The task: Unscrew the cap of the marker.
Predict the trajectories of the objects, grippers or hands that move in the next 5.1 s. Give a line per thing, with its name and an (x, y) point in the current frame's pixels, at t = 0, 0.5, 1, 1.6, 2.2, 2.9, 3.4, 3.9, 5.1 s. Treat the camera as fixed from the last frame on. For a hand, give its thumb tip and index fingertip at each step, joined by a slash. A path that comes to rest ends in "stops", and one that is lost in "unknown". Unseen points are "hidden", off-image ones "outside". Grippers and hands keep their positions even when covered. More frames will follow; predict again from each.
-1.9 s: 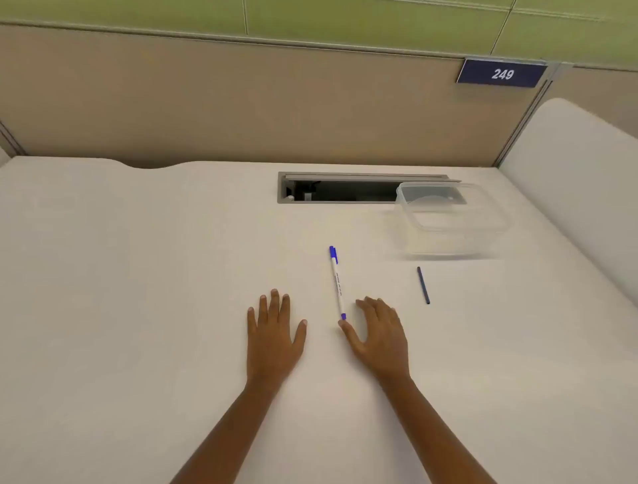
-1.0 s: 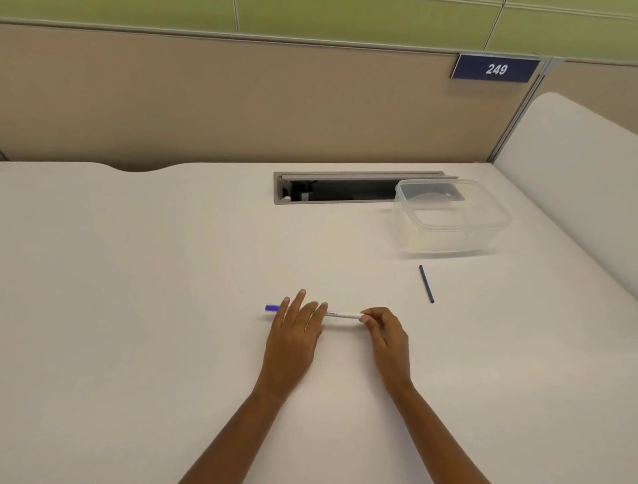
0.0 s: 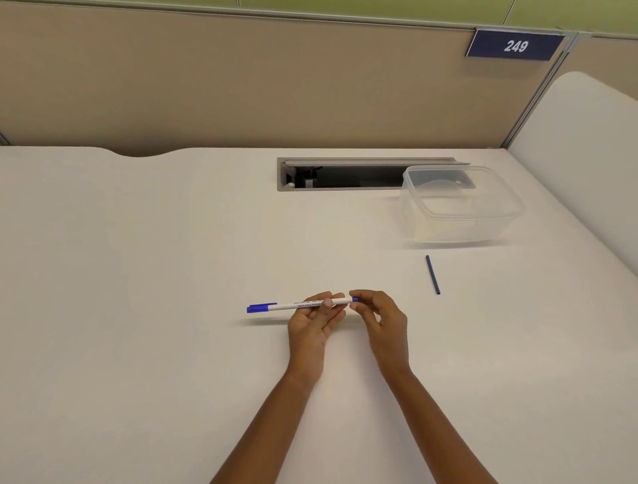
white marker with blue cap: (303, 304) (301, 302) (305, 302) (298, 308) (299, 289) (297, 288) (303, 299) (301, 302) (297, 307)
left hand: (328, 299)/(333, 293) (325, 300)/(330, 300) (331, 305)/(336, 308) (321, 299)/(325, 300) (316, 284)/(318, 285) (306, 282)/(314, 279) (293, 287)/(300, 289) (298, 293)/(303, 293) (321, 301)/(325, 304)
right hand: (356, 302)/(349, 296) (351, 306)/(352, 316) (353, 316)/(358, 335) (348, 307)/(355, 316) (356, 298)/(366, 326) (354, 293)/(359, 300) (361, 296)/(371, 330) (362, 313)/(362, 324) (355, 317)/(363, 330)

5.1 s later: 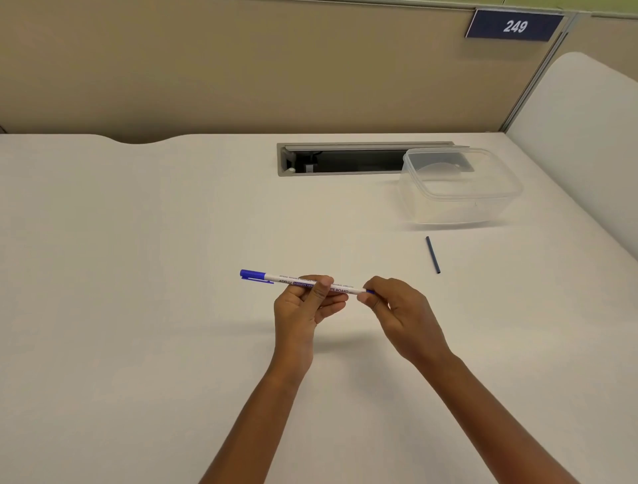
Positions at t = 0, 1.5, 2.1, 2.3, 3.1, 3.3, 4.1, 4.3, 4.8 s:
white marker with blue cap: (304, 282) (302, 278) (297, 268) (299, 267) (297, 266) (302, 265) (295, 267) (297, 267) (293, 272)
left hand: (327, 277)/(331, 280) (327, 273)/(332, 275) (322, 262)/(325, 262) (323, 261)/(329, 263) (320, 258)/(325, 259) (320, 257)/(327, 258) (313, 259)/(321, 262) (317, 259)/(324, 262) (312, 263)/(318, 266)
right hand: (360, 290)/(367, 304) (367, 281)/(373, 309) (355, 272)/(356, 287) (358, 270)/(366, 295) (361, 270)/(355, 273) (364, 271)/(361, 281) (352, 274)/(350, 276) (359, 272)/(355, 284) (355, 265)/(346, 291)

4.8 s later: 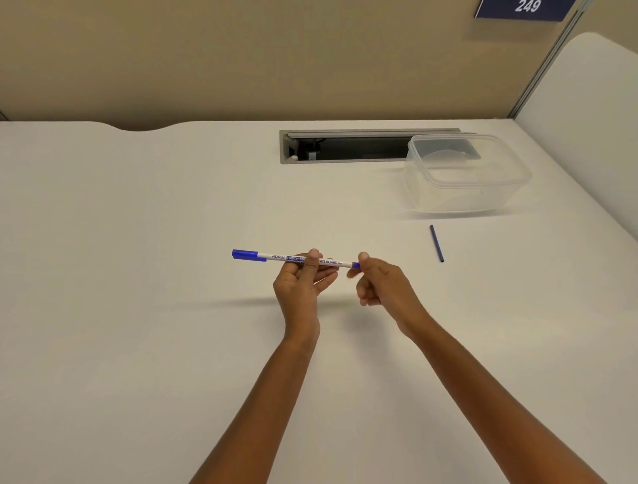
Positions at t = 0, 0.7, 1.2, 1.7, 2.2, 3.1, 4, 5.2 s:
white marker with blue cap: (295, 259) (307, 257) (307, 256) (314, 249) (300, 250) (298, 254) (298, 256) (304, 260)
small blue marker end plug: (356, 265) (364, 264) (370, 263) hidden hidden (363, 261) hidden (365, 272)
left hand: (314, 250)/(321, 253) (327, 248)/(335, 251) (326, 247)/(333, 250) (334, 241)/(344, 246) (322, 242)/(328, 245) (321, 245)/(326, 247) (319, 248)/(325, 250) (325, 252)/(331, 256)
right hand: (357, 253)/(349, 278) (365, 255)/(381, 278) (365, 261)/(365, 265) (379, 243)/(387, 277) (366, 254)/(360, 261) (372, 245)/(357, 270) (359, 256)/(357, 263) (364, 254)/(366, 285)

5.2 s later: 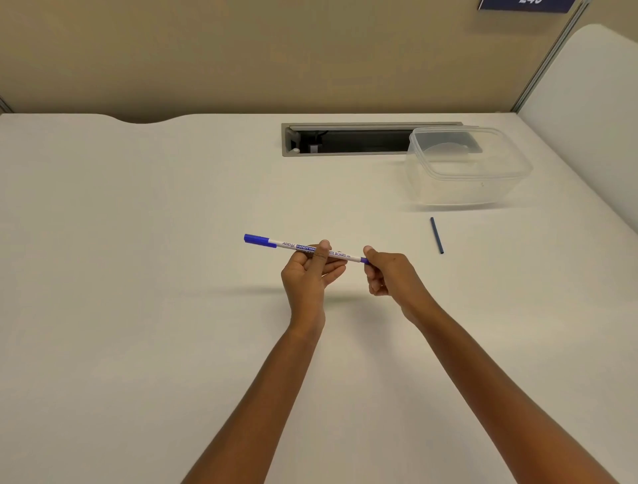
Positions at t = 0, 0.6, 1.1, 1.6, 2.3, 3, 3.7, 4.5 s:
right hand: (363, 244)/(366, 273) (365, 243)/(368, 275) (357, 252)/(358, 260) (363, 245)/(358, 274) (365, 246)/(366, 275) (367, 242)/(364, 273) (366, 249)/(363, 273) (366, 263)/(361, 257)

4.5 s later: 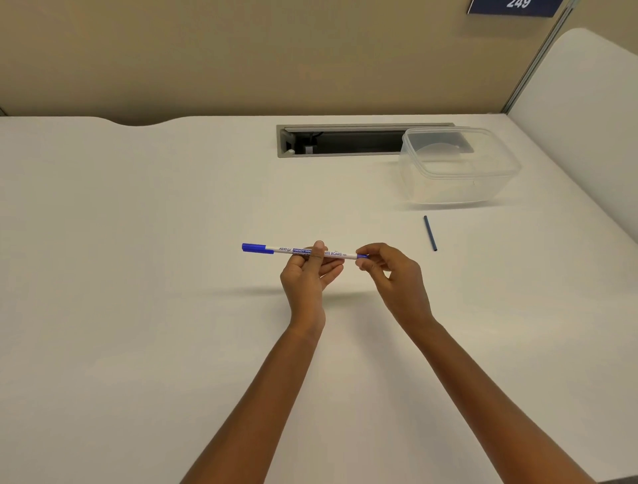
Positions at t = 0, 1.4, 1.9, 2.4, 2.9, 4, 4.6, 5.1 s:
right hand: (361, 260)/(357, 254) (366, 244)/(369, 270) (357, 249)/(355, 250) (364, 250)/(355, 264) (356, 250)/(354, 253) (357, 262)/(353, 263) (368, 247)/(358, 267) (367, 251)/(367, 278)

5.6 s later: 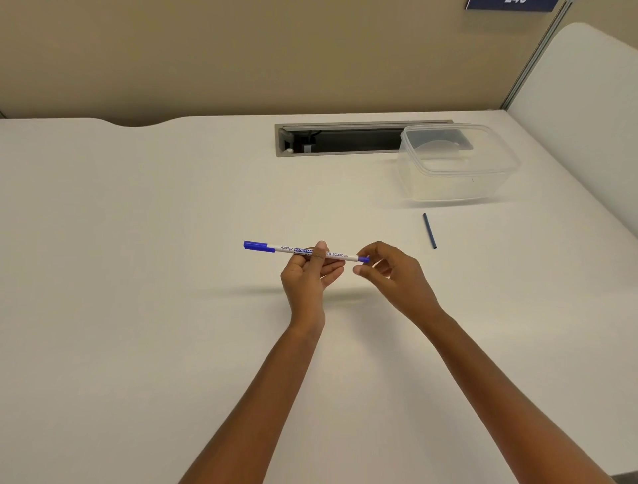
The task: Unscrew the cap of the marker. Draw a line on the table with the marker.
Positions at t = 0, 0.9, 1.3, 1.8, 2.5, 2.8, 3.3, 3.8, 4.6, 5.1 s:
white marker with blue cap: (304, 251) (298, 251) (297, 253) (292, 255) (292, 254) (310, 257) (337, 251) (372, 229) (372, 224) (355, 229)
small blue marker end plug: (364, 259) (365, 257) (362, 258) (384, 247) (388, 248) stops
left hand: (322, 243)/(329, 247) (316, 242)/(323, 246) (316, 242)/(322, 247) (312, 245)/(319, 249) (310, 245)/(317, 251) (327, 249)/(333, 258) (342, 250)/(346, 266) (305, 252)/(295, 232) (304, 248)/(288, 226) (303, 248)/(288, 225)
right hand: (355, 265)/(357, 263) (361, 255)/(363, 251) (373, 250)/(367, 265) (400, 245)/(396, 256) (394, 254)/(402, 254) (360, 246)/(357, 258) (341, 281)/(333, 279) (354, 245)/(349, 244) (350, 234)/(349, 232) (342, 242)/(341, 240)

